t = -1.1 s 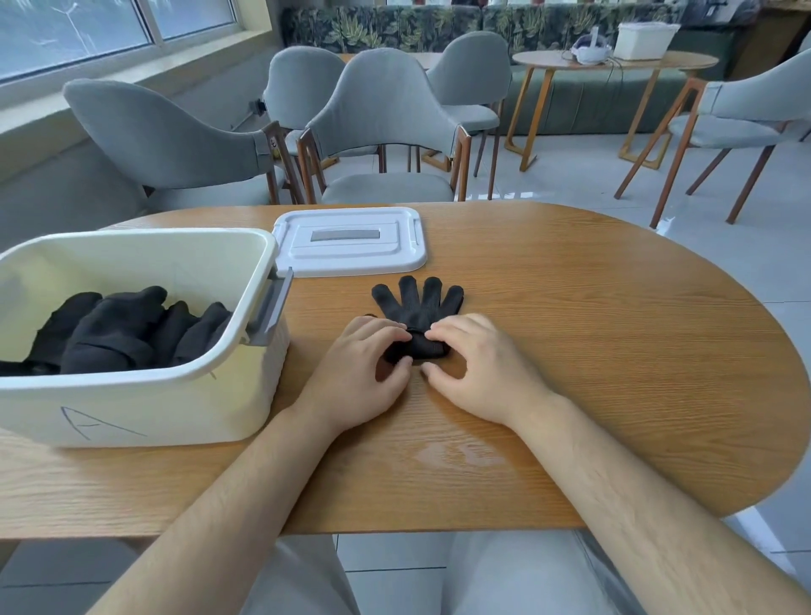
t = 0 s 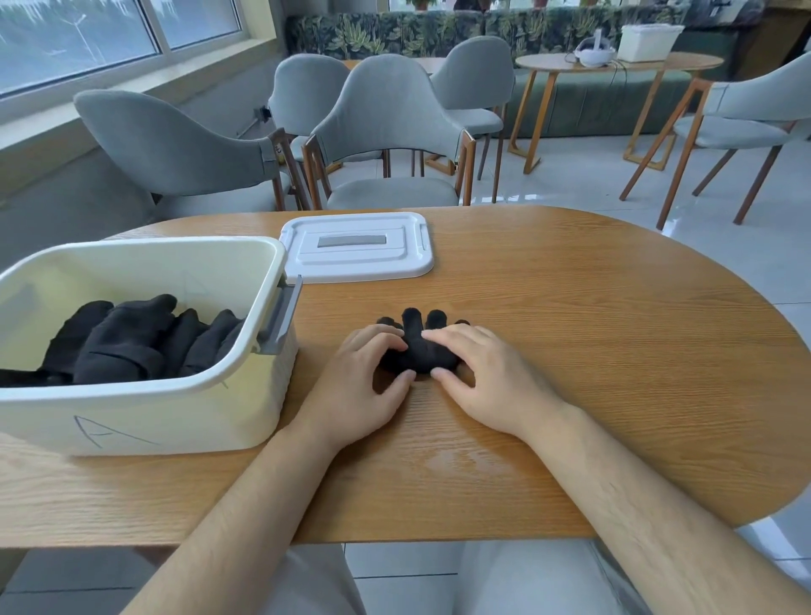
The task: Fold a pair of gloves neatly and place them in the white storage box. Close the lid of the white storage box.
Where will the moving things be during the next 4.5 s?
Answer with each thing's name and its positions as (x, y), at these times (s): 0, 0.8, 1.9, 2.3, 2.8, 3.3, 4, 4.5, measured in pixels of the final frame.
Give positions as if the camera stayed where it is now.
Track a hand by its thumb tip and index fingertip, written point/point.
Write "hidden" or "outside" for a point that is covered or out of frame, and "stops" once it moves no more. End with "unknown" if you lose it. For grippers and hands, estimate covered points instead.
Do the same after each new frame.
black gloves: (419, 347) (424, 354) (96, 238) (89, 305) (111, 328) (134, 339) (127, 298) (127, 298)
left hand: (410, 370)/(409, 348) (413, 355)/(408, 343) (129, 221)/(169, 226) (154, 330)/(139, 287) (158, 355)/(154, 344) (170, 338)/(158, 337) (372, 211)/(384, 211) (315, 252)/(301, 244)
right hand: (436, 369)/(425, 331) (436, 337)/(435, 334) (198, 210)/(179, 200) (179, 285)/(151, 275) (173, 332)/(158, 322) (186, 320)/(197, 317) (385, 197)/(403, 225) (400, 241)/(429, 238)

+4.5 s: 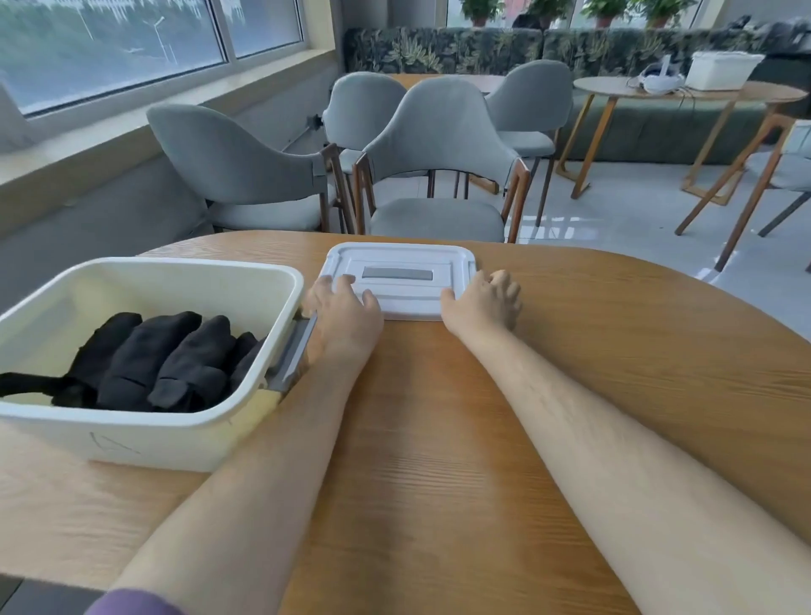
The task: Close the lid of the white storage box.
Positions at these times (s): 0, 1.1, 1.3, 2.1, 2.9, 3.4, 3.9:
white box lid with gray handle: (397, 279) (474, 224) (413, 209) (97, 308) (141, 312) stops
left hand: (362, 289)/(348, 277) (364, 198)/(334, 209) (270, 169)/(256, 185) outside (18, 310)/(23, 321) (3, 302)/(1, 330) outside/(12, 316)
right hand: (451, 284)/(481, 281) (606, 237)/(595, 246) (563, 226)/(576, 251) (239, 282)/(268, 322) (247, 291)/(263, 316) (262, 298)/(277, 308) (265, 315)/(275, 313)

